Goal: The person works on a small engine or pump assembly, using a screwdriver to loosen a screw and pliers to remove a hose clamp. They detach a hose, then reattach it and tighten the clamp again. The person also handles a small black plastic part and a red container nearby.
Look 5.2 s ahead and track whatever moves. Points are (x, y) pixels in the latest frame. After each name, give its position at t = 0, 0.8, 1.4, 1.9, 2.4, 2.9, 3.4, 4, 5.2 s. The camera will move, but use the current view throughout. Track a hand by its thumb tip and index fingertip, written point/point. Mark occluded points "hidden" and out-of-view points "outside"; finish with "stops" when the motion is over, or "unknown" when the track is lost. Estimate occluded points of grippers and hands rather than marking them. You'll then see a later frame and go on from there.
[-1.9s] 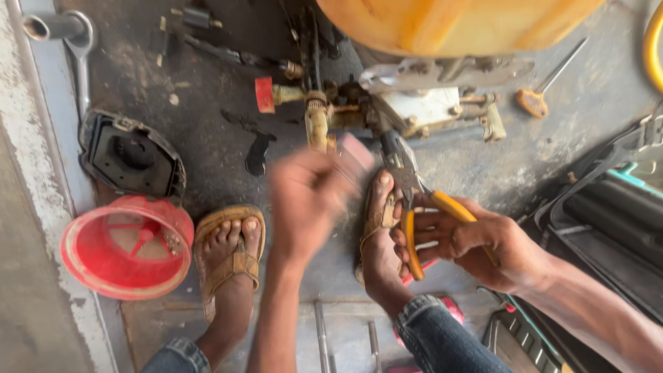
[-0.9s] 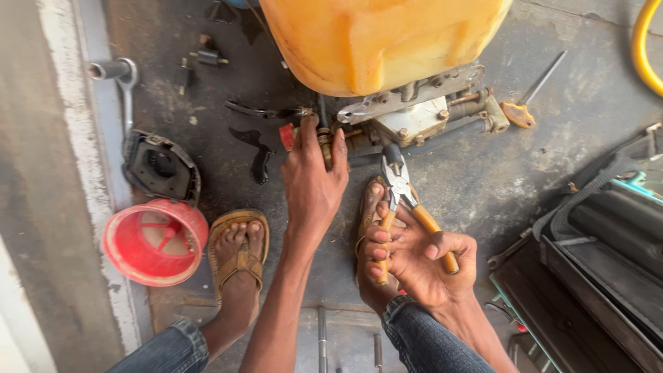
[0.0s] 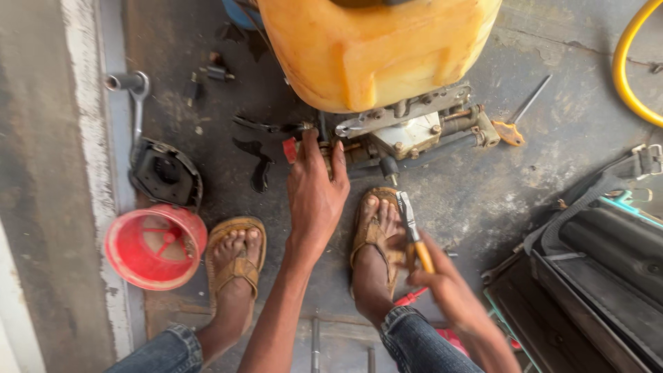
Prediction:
yellow-handled pliers: (411, 228) (430, 175) (427, 186) (410, 197) (400, 199) (429, 222) (481, 177) (463, 180) (463, 180)
left hand: (342, 136)/(315, 119) (348, 143)/(321, 126) (346, 145)/(321, 130) (344, 143)/(323, 127) (344, 144)/(323, 128) (348, 145)/(323, 129) (353, 131)/(329, 118) (323, 137)/(313, 123) (186, 146)/(180, 145)
right hand: (411, 283)/(398, 225) (447, 204)/(419, 168) (425, 226)/(421, 209) (397, 228)/(405, 230) (374, 224)/(383, 225) (423, 237)/(411, 223) (479, 193)/(483, 166) (440, 230)/(432, 205) (391, 248)/(376, 221)

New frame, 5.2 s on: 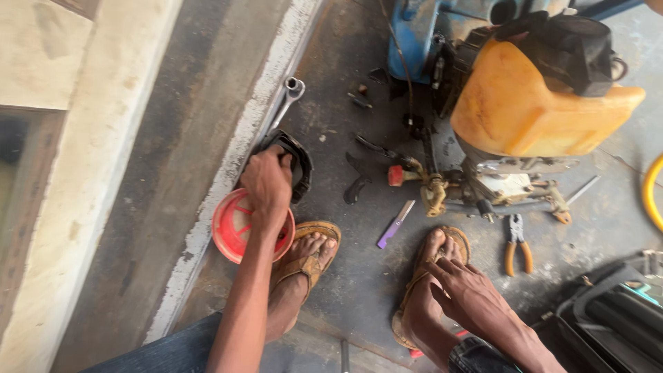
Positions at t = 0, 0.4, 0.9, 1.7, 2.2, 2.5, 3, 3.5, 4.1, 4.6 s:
sprayer engine and pump assembly with yellow tank: (530, 110) (530, 110) (530, 110) (530, 110) (530, 110) (530, 110) (537, 127) stops
black rubber mount with threaded studs: hidden (358, 200) (458, 253) (432, 226) (443, 220) (480, 204) (478, 191) (479, 194) stops
left hand: (291, 151)/(284, 149) (382, 195)/(382, 194) (489, 264)/(495, 249) (433, 209)/(438, 207) (439, 205)/(446, 199) (440, 182)/(441, 171) (457, 174)/(460, 165) (462, 178)/(465, 173) stops
right hand: (436, 289)/(425, 261) (443, 271)/(438, 257) (502, 259)/(488, 245) (424, 244)/(441, 222) (435, 229)/(456, 205) (469, 213)/(490, 195) (471, 200)/(493, 186) (473, 200)/(492, 188) stops

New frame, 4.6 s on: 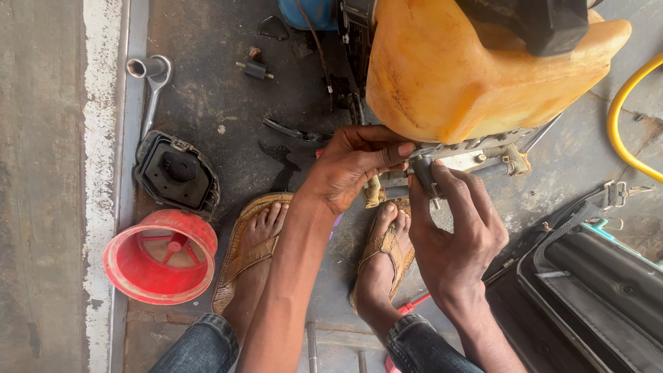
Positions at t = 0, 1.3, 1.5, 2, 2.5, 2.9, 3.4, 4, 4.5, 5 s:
left hand: (402, 151)/(410, 137) (405, 152)/(412, 136) (404, 151)/(412, 136) (404, 151)/(410, 136) (404, 151)/(411, 135) (402, 152)/(409, 135) (400, 150)/(408, 134) (407, 147)/(413, 142) (413, 148)/(416, 147) (416, 147)/(417, 148)
right hand: (418, 180)/(435, 164) (416, 172)/(436, 177) (431, 172)/(432, 184) (414, 186)/(445, 178) (415, 182)/(443, 172) (415, 184)/(439, 172) (414, 181)/(434, 168) (420, 182)/(437, 165) (414, 181)/(433, 177) (418, 178)/(442, 171)

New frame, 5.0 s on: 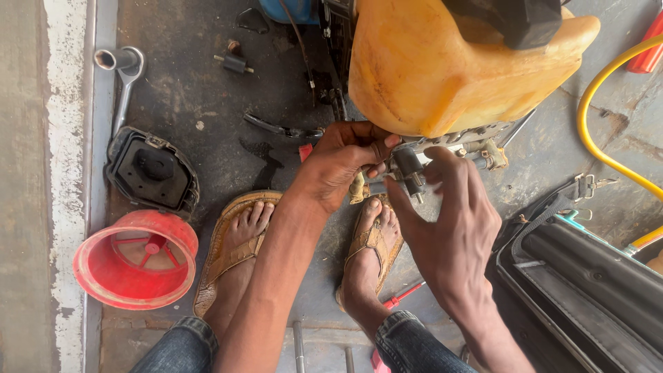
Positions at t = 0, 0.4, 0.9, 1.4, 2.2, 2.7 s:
sprayer engine and pump assembly with yellow tank: (456, 81) (456, 82) (458, 80) (461, 76) (442, 81) (429, 126)
black rubber mount with threaded studs: (406, 160) (403, 156) (408, 159) (407, 154) (401, 154) (396, 143)
left hand: (398, 144)/(399, 145) (397, 144)/(399, 144) (400, 142)/(402, 142) (401, 139)/(403, 140) (391, 159)/(400, 136) (419, 171)/(402, 135)
right hand: (401, 174)/(423, 167) (408, 160)/(418, 177) (396, 172)/(422, 165) (420, 151)/(407, 190) (398, 169)/(415, 170) (418, 159)/(400, 170)

